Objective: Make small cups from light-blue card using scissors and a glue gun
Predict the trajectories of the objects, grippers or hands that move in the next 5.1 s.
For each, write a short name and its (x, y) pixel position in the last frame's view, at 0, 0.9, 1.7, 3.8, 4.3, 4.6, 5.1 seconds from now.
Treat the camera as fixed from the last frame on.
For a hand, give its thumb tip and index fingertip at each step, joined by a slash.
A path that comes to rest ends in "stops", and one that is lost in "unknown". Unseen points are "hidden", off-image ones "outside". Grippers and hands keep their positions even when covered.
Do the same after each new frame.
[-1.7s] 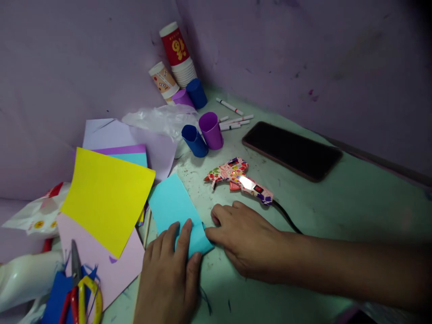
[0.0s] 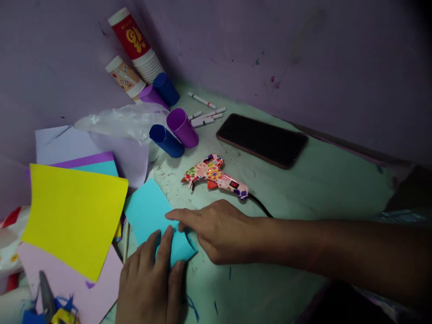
partly rolled light-blue card strip: (160, 224) (160, 222) (159, 223) (156, 251) (156, 248) stops
left hand: (177, 264)/(171, 228) (175, 264)/(171, 228) (176, 262)/(171, 227) (153, 297)/(156, 269) (154, 295)/(152, 259) (159, 294)/(155, 259) (148, 304)/(149, 260)
right hand: (203, 238)/(165, 217) (203, 233)/(189, 231) (195, 227)/(186, 227) unknown

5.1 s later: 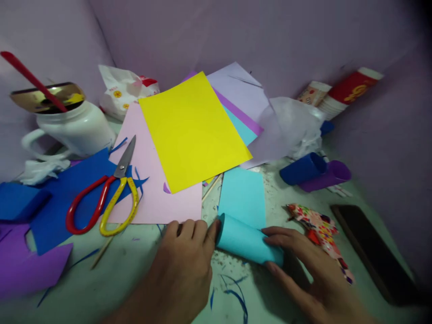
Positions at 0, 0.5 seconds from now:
left hand: (204, 253)/(218, 221) (199, 246)/(214, 222)

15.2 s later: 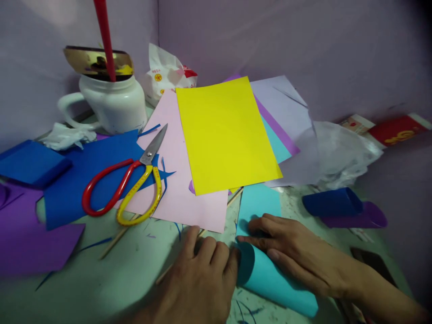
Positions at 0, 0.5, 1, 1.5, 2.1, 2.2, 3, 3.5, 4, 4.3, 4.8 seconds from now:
partly rolled light-blue card strip: (263, 252) (264, 255) (263, 251) (265, 249) (262, 242) (262, 242) (262, 241) (262, 240) (262, 240) (262, 239) (264, 237)
left hand: (232, 271)/(234, 253) (234, 273)/(234, 252) (233, 273)/(234, 254) (235, 274)/(235, 255) (235, 274)/(235, 258) (235, 277)/(235, 258) (234, 277)/(235, 251) (236, 280)/(236, 252) (235, 287)/(237, 252) (233, 287)/(237, 245) (225, 278)/(237, 237)
right hand: (265, 256)/(238, 242) (271, 265)/(238, 252) (276, 259)/(251, 258) (280, 305)/(267, 262) (274, 284)/(263, 245) (274, 284)/(262, 244) (272, 285)/(265, 244) (271, 283)/(264, 241) (272, 286)/(265, 242) (270, 284)/(263, 239) (267, 282)/(258, 236)

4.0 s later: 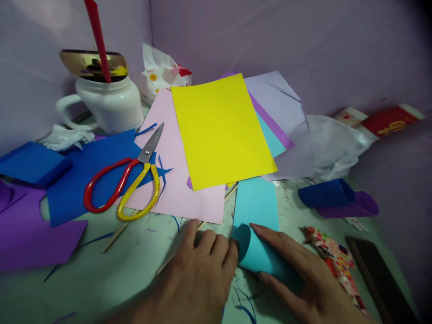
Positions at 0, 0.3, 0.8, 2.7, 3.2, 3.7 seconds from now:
partly rolled light-blue card strip: (258, 231) (258, 230) (259, 228) (275, 230) (282, 233) (270, 233)
left hand: (233, 276)/(234, 243) (231, 275)/(234, 236) (223, 268)/(234, 230) unknown
right hand: (268, 274)/(260, 233) (266, 272)/(259, 230) (262, 270)/(254, 228) (294, 272)/(273, 245) (293, 266)/(294, 260) (294, 283)/(299, 272)

